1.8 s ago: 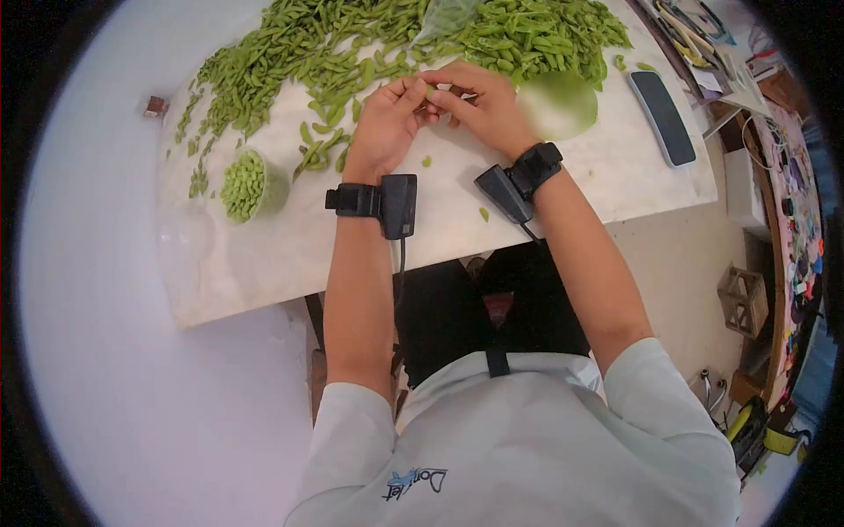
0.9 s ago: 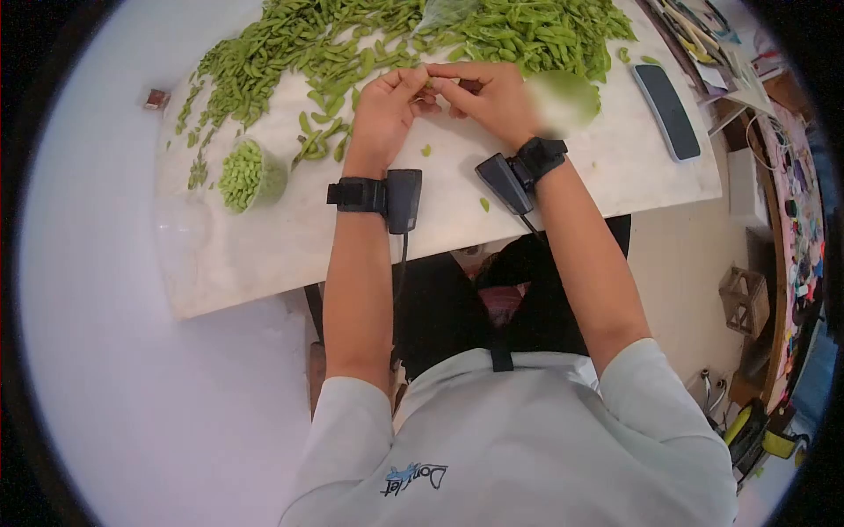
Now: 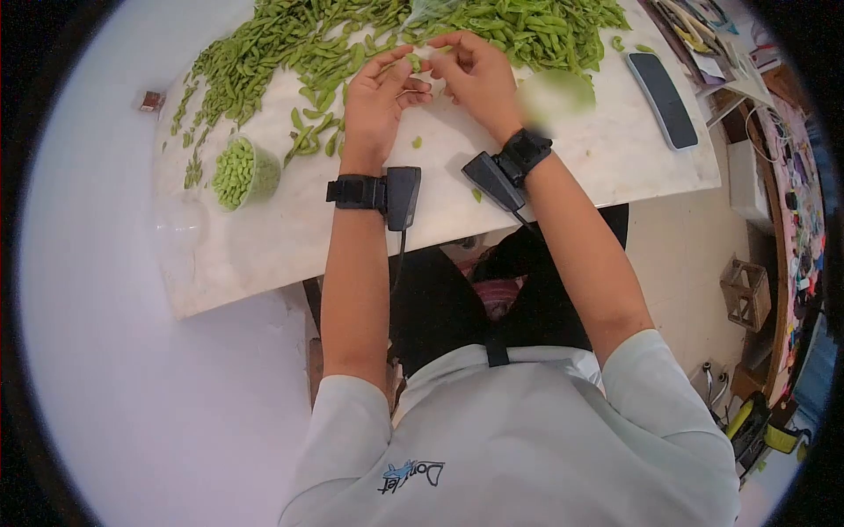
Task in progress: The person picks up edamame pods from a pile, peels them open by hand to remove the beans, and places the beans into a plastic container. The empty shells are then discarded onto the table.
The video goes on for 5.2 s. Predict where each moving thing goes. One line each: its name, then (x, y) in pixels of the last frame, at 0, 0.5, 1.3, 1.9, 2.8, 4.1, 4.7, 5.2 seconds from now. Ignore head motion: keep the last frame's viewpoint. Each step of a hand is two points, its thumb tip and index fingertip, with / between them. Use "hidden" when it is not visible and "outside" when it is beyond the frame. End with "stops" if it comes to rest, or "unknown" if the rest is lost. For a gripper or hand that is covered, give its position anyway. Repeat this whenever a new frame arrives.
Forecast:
green edamame pod: hidden hidden hidden hidden hidden hidden (366, 14) (433, 53)
left hand: (406, 64)/(411, 53) (416, 68)/(416, 62) (434, 91)/(425, 75) (430, 86)/(423, 78) (230, 195)/(223, 189) outside (364, 15)/(357, 11) (417, 59)/(415, 50)
right hand: (432, 58)/(433, 47) (426, 63)/(428, 72) (428, 68)/(436, 88) (426, 67)/(438, 85) (483, 38)/(486, 22) (463, 45)/(463, 44) (456, 49)/(452, 48) (448, 41)/(442, 47)

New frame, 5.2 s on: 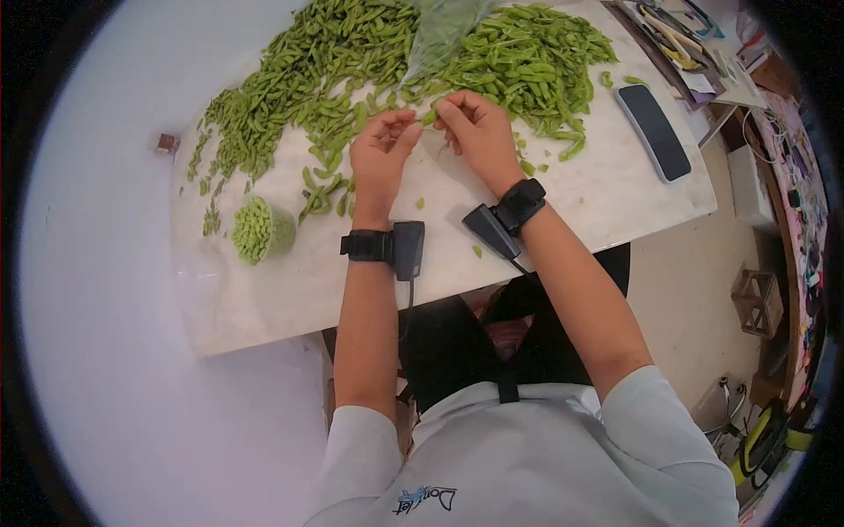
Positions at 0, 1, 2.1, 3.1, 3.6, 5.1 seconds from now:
green edamame pod: (429, 117) (422, 128) (429, 108) (412, 133) (415, 126) (421, 128)
left hand: (414, 124)/(413, 114) (415, 131)/(412, 126) (414, 126)/(411, 120) (403, 124)/(401, 140) (404, 120)/(415, 118) (420, 136)/(415, 124)
right hand: (442, 105)/(437, 110) (429, 123)/(437, 136) (445, 101)/(432, 122) (414, 137)/(419, 150) (416, 130)/(423, 158) (428, 125)/(439, 143)

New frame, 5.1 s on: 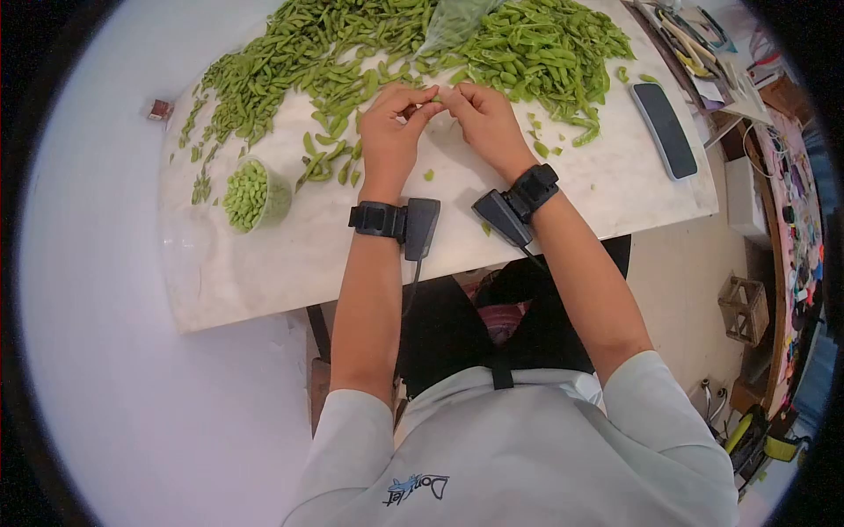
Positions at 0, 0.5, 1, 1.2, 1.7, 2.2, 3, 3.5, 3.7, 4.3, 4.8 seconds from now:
left hand: (437, 106)/(433, 93) (438, 107)/(435, 91) (436, 113)/(433, 96) (436, 117)/(435, 101) (426, 99)/(428, 86) (434, 107)/(434, 95) (434, 121)/(428, 109) (438, 120)/(431, 100) (435, 118)/(428, 105) (435, 111)/(432, 107) (275, 166)/(258, 159)
right hand: (446, 95)/(454, 115) (449, 96)/(445, 109) (442, 107)/(445, 117) (441, 109)/(448, 120) (442, 109)/(439, 117) (440, 99)/(438, 115) (438, 110)/(442, 126) (440, 106)/(446, 125) stops

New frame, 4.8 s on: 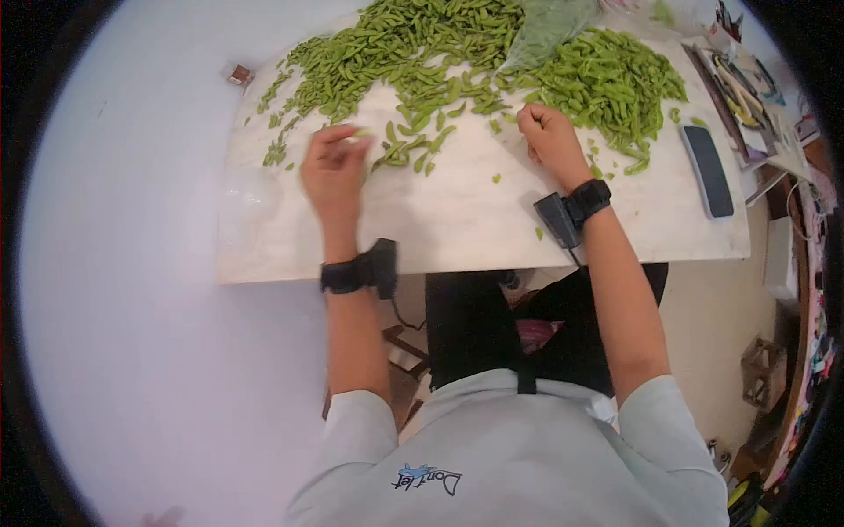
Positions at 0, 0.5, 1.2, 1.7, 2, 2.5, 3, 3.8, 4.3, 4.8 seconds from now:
green edamame pod: hidden hidden (537, 112) (521, 108) (510, 109) (514, 108) (513, 108) (514, 113) (507, 117) (507, 109)
left hand: (368, 138)/(353, 129) (306, 170)/(305, 168) (506, 100)/(506, 91) (513, 115)/(520, 100) (503, 108)/(505, 99) (509, 118)/(506, 103) (512, 119)/(508, 104) (508, 120)/(506, 111) (502, 106)/(505, 107) (499, 102)/(501, 100)
right hand: (518, 115)/(527, 132) (517, 116)/(528, 136) (548, 103)/(524, 100) (515, 115)/(519, 85) (513, 115)/(511, 91) (522, 114)/(514, 109) (522, 110)/(514, 110) (519, 116)/(514, 114) (513, 119)/(512, 117) (518, 109)/(512, 107)

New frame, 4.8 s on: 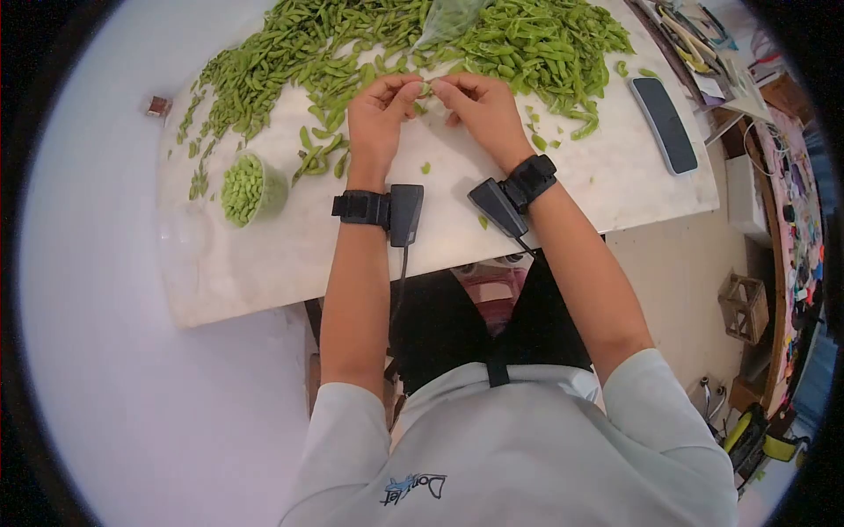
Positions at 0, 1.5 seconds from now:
green edamame pod: (426, 90) (432, 106)
left hand: (415, 83)/(418, 80) (427, 118)/(429, 105)
right hand: (438, 87)/(432, 85) (433, 109)/(441, 116)

